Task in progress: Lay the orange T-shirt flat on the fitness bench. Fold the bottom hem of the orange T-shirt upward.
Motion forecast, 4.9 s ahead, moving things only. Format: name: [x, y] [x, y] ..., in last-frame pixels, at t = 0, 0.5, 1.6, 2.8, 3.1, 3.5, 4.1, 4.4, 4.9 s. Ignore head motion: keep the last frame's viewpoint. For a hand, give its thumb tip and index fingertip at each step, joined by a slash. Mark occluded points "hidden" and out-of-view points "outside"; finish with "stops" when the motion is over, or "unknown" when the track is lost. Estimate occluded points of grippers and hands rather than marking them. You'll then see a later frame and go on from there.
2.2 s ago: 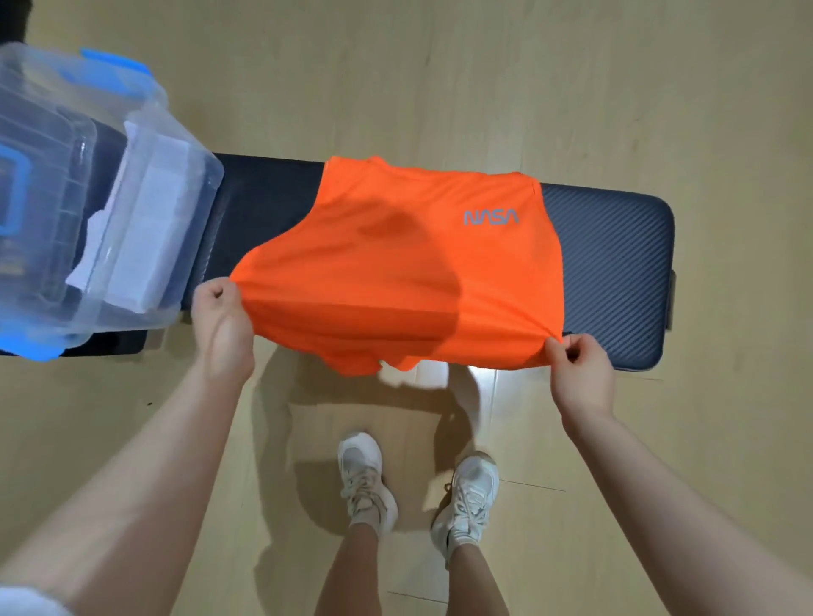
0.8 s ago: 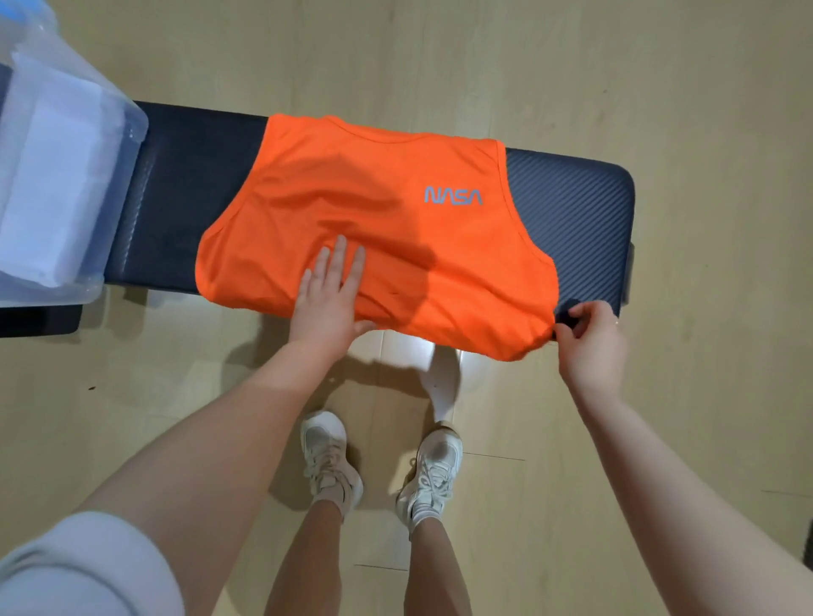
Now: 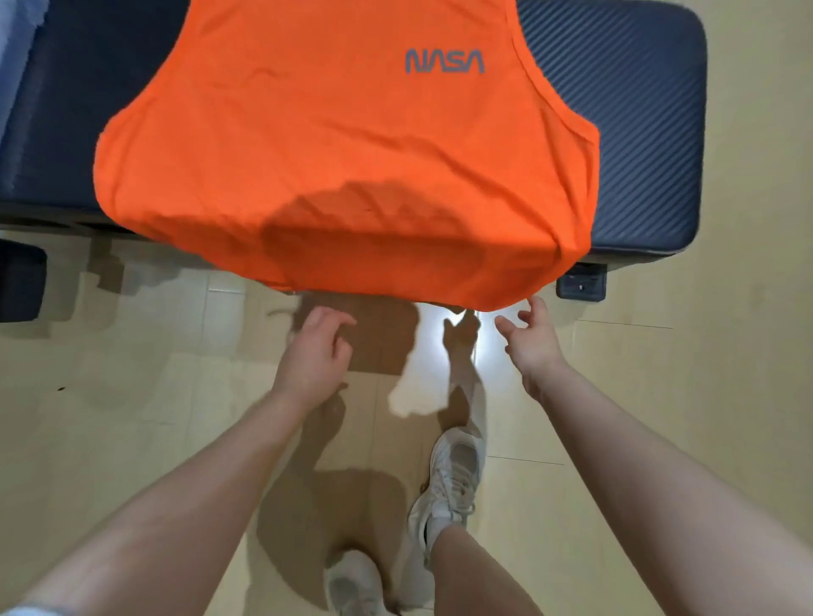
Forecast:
orange sleeveless T-shirt: [349, 159] [395, 162] [362, 232] [344, 213] [321, 158] [334, 83] [349, 81] [348, 69] [353, 85]
left hand: [338, 338]/[350, 320] [371, 321]/[376, 314] [189, 343]/[212, 336] [109, 294]/[107, 279] outside outside outside outside outside
right hand: [498, 313]/[522, 285] [469, 297]/[480, 284] [534, 382]/[530, 382] [580, 322]/[564, 322] [683, 270]/[668, 268] outside/[796, 4] [590, 5]/[606, 21] outside outside

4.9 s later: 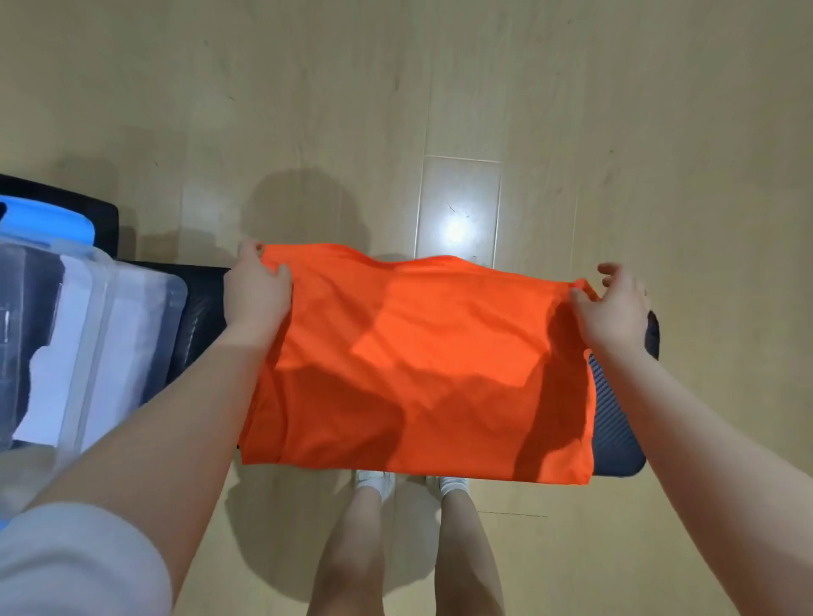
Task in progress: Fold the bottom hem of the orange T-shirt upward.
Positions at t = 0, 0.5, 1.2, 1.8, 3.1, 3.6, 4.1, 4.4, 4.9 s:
orange sleeveless T-shirt: [423, 366] [421, 369] [424, 372] [420, 379] [423, 377] [422, 367] [417, 369] [415, 378] [413, 385]
left hand: [284, 267]/[268, 248] [345, 360]/[325, 308] [267, 433]/[256, 430] [221, 436]/[233, 441] [422, 494]/[438, 436] [369, 509]/[394, 473] [331, 447]/[345, 447] [312, 465]/[324, 453] [284, 436]/[288, 433]
right hand: [574, 289]/[597, 275] [447, 358]/[455, 311] [418, 450]/[424, 400] [435, 452]/[425, 401] [581, 491]/[597, 460] [514, 492]/[517, 431] [552, 468]/[539, 468] [555, 482]/[560, 486] [581, 488]/[575, 489]

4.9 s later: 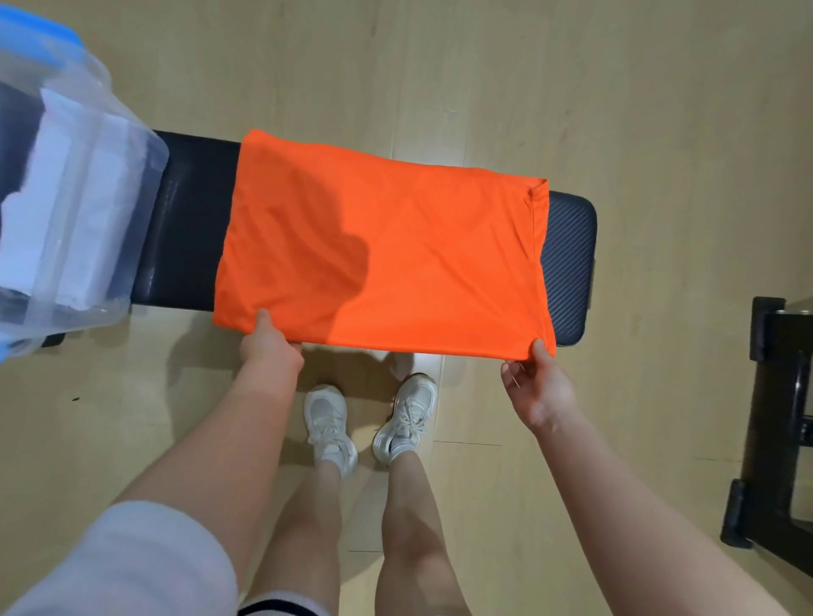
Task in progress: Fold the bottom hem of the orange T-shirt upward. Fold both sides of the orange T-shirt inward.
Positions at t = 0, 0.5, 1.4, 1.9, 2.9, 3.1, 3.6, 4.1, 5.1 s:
orange sleeveless T-shirt: [385, 251] [352, 385] [404, 243] [401, 243] [392, 243] [392, 240] [401, 231] [362, 244] [349, 249]
left hand: [262, 300]/[266, 306] [81, 367]/[92, 353] [249, 132]/[274, 132] [308, 163]/[319, 158] [465, 311]/[485, 319] [474, 312]/[490, 327] [496, 299]/[506, 296] [411, 338]/[409, 330] [274, 296]/[248, 290]
right hand: [529, 340]/[524, 339] [642, 422]/[635, 434] [550, 193]/[550, 190] [554, 184]/[552, 185] [527, 177]/[541, 183] [527, 164]/[547, 165] [540, 157]/[555, 155] [426, 158]/[446, 146] [334, 202]/[287, 186]

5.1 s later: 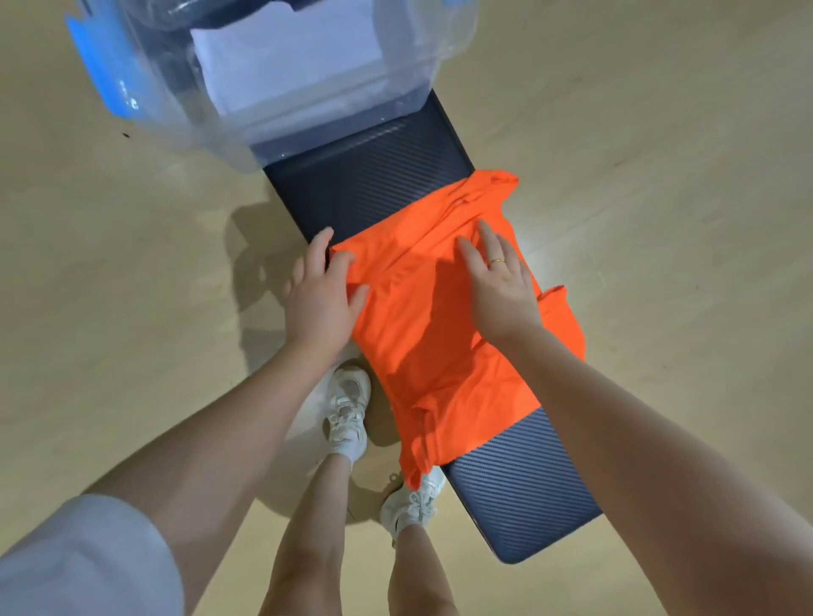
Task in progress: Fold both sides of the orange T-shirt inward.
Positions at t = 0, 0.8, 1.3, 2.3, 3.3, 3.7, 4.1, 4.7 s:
orange sleeveless T-shirt: [451, 324] [460, 350] [474, 366] [486, 360] [478, 357] [475, 356] [467, 366] [473, 352]
left hand: [362, 288]/[350, 260] [380, 296]/[372, 288] [431, 422]/[416, 422] [441, 337]/[413, 300] [347, 360]/[385, 350] [369, 379]/[403, 370] [374, 388]/[374, 371] [377, 384]/[400, 377]
right hand: [482, 281]/[466, 230] [515, 243]/[515, 246] [567, 332]/[549, 301] [561, 260]/[583, 239] [433, 391]/[423, 348] [433, 389]/[428, 346] [428, 399]/[422, 351] [427, 393]/[428, 348]

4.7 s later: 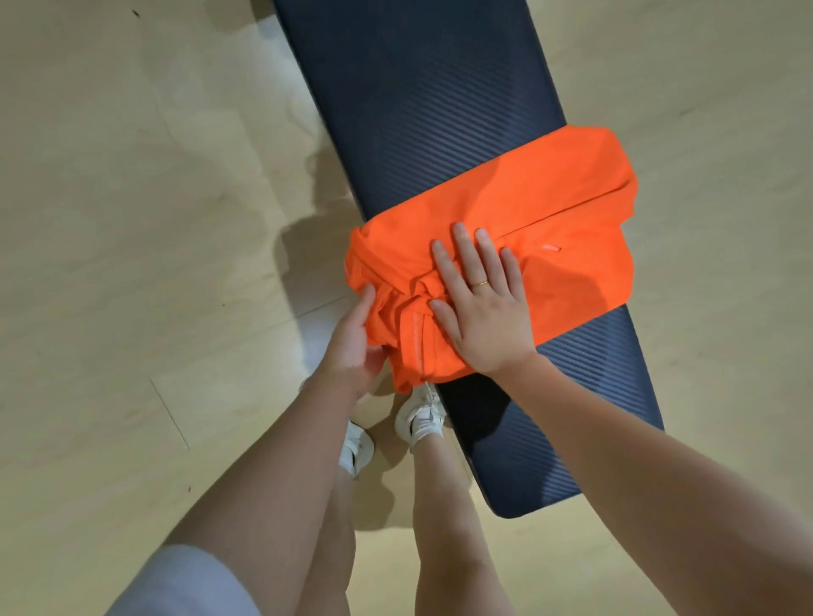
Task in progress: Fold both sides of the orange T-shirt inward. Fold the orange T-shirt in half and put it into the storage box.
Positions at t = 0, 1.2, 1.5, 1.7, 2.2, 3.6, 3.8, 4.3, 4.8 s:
orange sleeveless T-shirt: [495, 254] [560, 234] [562, 237] [551, 233] [551, 231] [589, 231] [570, 237] [545, 257] [518, 257]
left hand: [373, 282]/[402, 282] [532, 235]/[509, 177] [534, 191]/[548, 174] [490, 247]/[519, 194] [539, 213]/[528, 212] [629, 124]/[657, 110] [593, 112]/[613, 116] [517, 162]/[495, 164] [478, 187]/[477, 188]
right hand: [432, 295]/[440, 243] [538, 260]/[506, 245] [576, 244]/[566, 266] [504, 301]/[567, 248] [557, 292]/[577, 242] [655, 287]/[679, 277] [645, 308]/[638, 292] [567, 316]/[573, 349] [513, 324]/[512, 329]

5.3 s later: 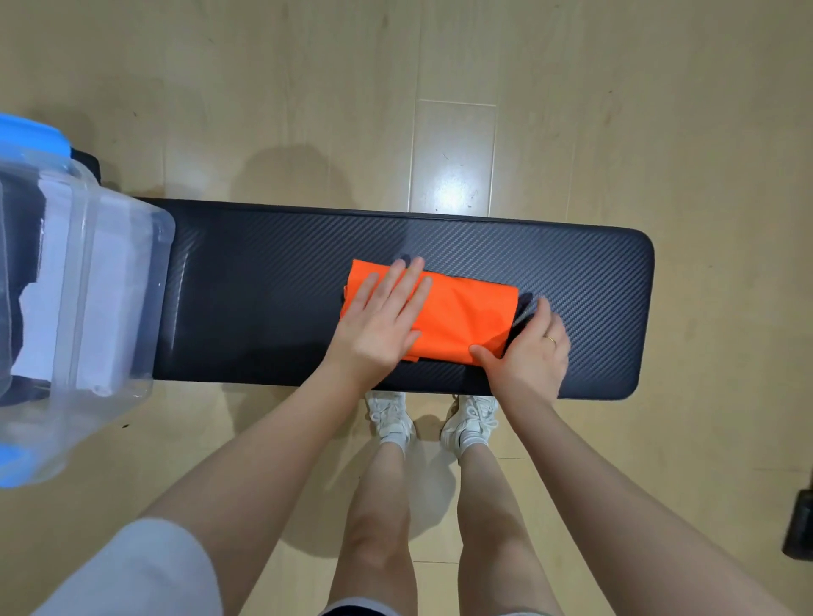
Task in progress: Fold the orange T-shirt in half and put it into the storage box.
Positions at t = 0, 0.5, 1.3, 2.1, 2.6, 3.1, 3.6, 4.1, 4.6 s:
orange sleeveless T-shirt: [429, 312] [431, 307] [428, 323] [16, 334] [128, 286] [107, 293] [120, 294] stops
left hand: [413, 330]/[418, 281] [415, 342]/[381, 266] [368, 325]/[368, 317] outside [62, 347]/[73, 344] [41, 360]/[46, 376] outside outside outside
right hand: [476, 347]/[540, 300] [441, 337]/[466, 293] [480, 328]/[480, 321] outside [24, 192]/[42, 194] outside/[6, 224] outside outside outside

